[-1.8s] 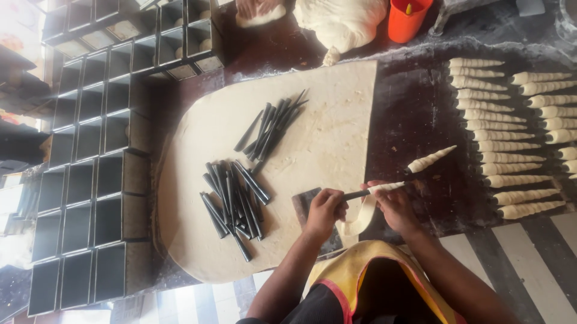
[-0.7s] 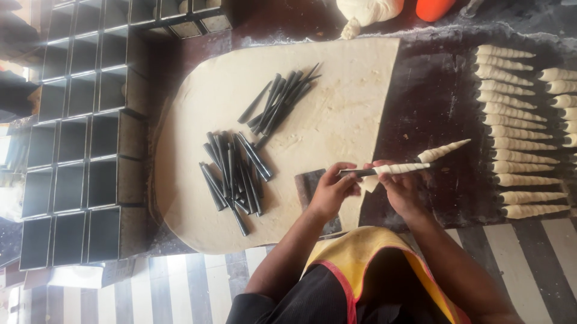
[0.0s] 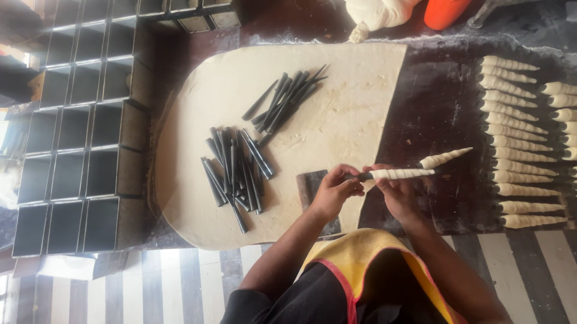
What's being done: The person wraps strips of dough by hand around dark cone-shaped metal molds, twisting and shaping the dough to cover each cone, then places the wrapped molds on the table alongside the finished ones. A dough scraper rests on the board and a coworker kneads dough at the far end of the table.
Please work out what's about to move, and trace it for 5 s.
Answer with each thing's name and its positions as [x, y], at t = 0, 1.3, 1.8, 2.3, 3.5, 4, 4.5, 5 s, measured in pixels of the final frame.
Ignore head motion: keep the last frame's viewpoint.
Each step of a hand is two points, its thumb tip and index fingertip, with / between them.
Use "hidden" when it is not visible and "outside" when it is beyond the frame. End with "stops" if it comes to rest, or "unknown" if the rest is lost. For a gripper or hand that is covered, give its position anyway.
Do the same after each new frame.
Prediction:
metal cone mold wrapped in dough: [395, 175] [383, 159] [371, 154] [363, 172] [359, 169] [363, 178] [340, 178] [333, 173]
left hand: [354, 175]/[356, 173] [350, 169]/[349, 169] [341, 168]/[338, 167] [339, 186]/[335, 180] [335, 175]/[337, 177] [336, 187]/[333, 184] [338, 197]/[337, 173] [341, 189]/[340, 175]
right hand: [381, 180]/[376, 168] [366, 171]/[360, 162] [355, 169]/[349, 167] [346, 187]/[341, 181] [342, 190]/[338, 183] [346, 190]/[337, 184] [319, 196]/[317, 190] [323, 191]/[318, 186]

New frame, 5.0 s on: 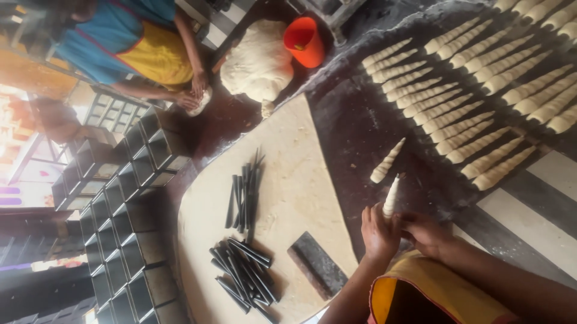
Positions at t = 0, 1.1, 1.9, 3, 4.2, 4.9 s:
metal cone mold wrapped in dough: [391, 198] outside stops
dough scraper with wooden handle: [316, 265] [304, 261] [330, 162] [375, 50] [346, 163] [318, 114]
left hand: [396, 214]/[384, 203] [311, 273]/[302, 270] [338, 195]/[331, 190] [377, 97]/[367, 79] [354, 196]/[349, 184] [328, 151]/[311, 128]
right hand: [397, 219]/[390, 218] [417, 215]/[410, 213] [389, 158]/[385, 155] [373, 56]/[370, 45] [357, 149]/[354, 134] [364, 150]/[366, 133]

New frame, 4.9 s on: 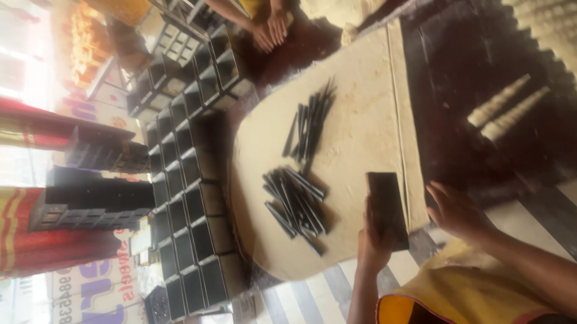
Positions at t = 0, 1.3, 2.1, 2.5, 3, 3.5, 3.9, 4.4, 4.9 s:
dough scraper with wooden handle: [387, 211] [438, 42] [427, 136] [422, 209] [380, 112] [391, 1] outside [402, 53] [412, 84]
left hand: [388, 228]/[366, 196] [446, 63]/[428, 39] [434, 172]/[419, 136] [433, 230]/[410, 195] [381, 125]/[360, 99] [395, 21]/outside [394, 19]/outside [406, 76]/[393, 45] [419, 109]/[404, 72]
right hand: [428, 208]/[431, 184] [427, 1]/outside [434, 140]/[425, 117] [437, 146]/[430, 121] [426, 127]/[423, 102] [421, 41]/[417, 26] outside [408, 45]/[402, 33] [416, 82]/[414, 66]

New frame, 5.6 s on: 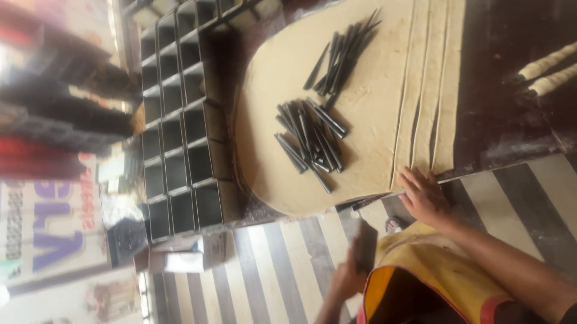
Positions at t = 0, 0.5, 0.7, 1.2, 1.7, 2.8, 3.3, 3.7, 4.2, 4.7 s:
dough scraper with wooden handle: [363, 247] [353, 213] [355, 208] [344, 194] [370, 135] [456, 234] stops
dark metal cone mold: hidden hidden hidden hidden hidden [355, 146] [378, 134] [387, 141] [402, 149] [419, 195]
long strip of dough: [450, 86] [450, 86] [450, 86] [450, 86] [450, 86] [473, 130] [452, 153] [464, 157] [462, 160] [443, 187]
left hand: [365, 270]/[353, 236] [375, 233]/[360, 203] [376, 235]/[364, 202] [363, 232]/[343, 206] [337, 220]/[325, 204] [362, 165]/[361, 160] [378, 162]/[381, 156] [399, 163]/[395, 166] [417, 166]/[411, 168] [402, 205]/[407, 194]
right hand: [401, 198]/[402, 178] [388, 199]/[382, 194] [384, 198]/[378, 190] [392, 195]/[392, 192] [427, 178]/[427, 174] [453, 163]/[440, 162] [411, 181]/[393, 177] [408, 182]/[401, 175] [412, 186]/[408, 173] [435, 195]/[431, 186]

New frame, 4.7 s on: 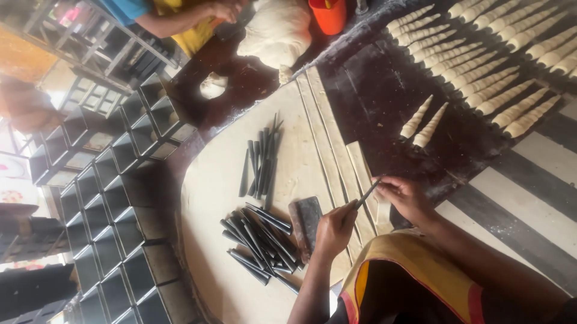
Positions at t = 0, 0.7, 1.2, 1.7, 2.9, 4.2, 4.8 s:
dark metal cone mold: [366, 195] [359, 196] [362, 198] [365, 192] [377, 186] [420, 198] [433, 210]
long strip of dough: [366, 180] [368, 166] [365, 169] [368, 170] [371, 163] [361, 208] [387, 208]
left hand: [354, 212]/[354, 201] [347, 213]/[358, 209] [351, 214]/[354, 203] [349, 210]/[354, 206] [362, 206]/[361, 204] [383, 219]/[385, 217] [390, 226]/[394, 222]
right hand: [380, 187]/[374, 182] [377, 176]/[366, 173] [379, 174]/[367, 172] [377, 183]/[367, 183] [380, 188]/[369, 185] [409, 210]/[399, 201] [419, 222]/[409, 210]

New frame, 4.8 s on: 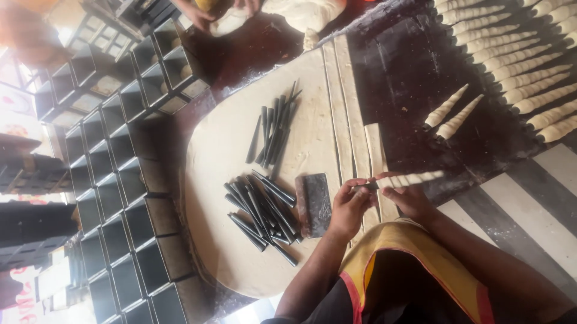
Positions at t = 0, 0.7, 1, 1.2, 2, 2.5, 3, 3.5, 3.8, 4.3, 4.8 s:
dark metal cone mold: [401, 181] [404, 174] [402, 175] [404, 177] [408, 175] [406, 165] [390, 153] [380, 160] [360, 146] [377, 118] [371, 99]
long strip of dough: [377, 160] [375, 157] [374, 158] [374, 158] [369, 160] [368, 161] [369, 161] [357, 151] [364, 188] [327, 164] [327, 164]
left hand: [361, 188]/[364, 185] [366, 189]/[366, 188] [363, 187]/[362, 185] [361, 187]/[361, 186] [364, 189]/[364, 188] [368, 190]/[366, 186] [366, 186]/[358, 180] [371, 174]/[356, 169] [353, 158]/[348, 154] [378, 139]/[363, 127] [360, 121]/[350, 109]
right hand: [386, 190]/[379, 178] [383, 189]/[377, 177] [379, 192]/[373, 180] [378, 192]/[372, 178] [378, 198]/[366, 183] [377, 193]/[365, 178] [372, 187]/[365, 181] [363, 184]/[360, 180] [366, 181]/[357, 172] [372, 155]/[367, 151] [387, 153]/[380, 150]

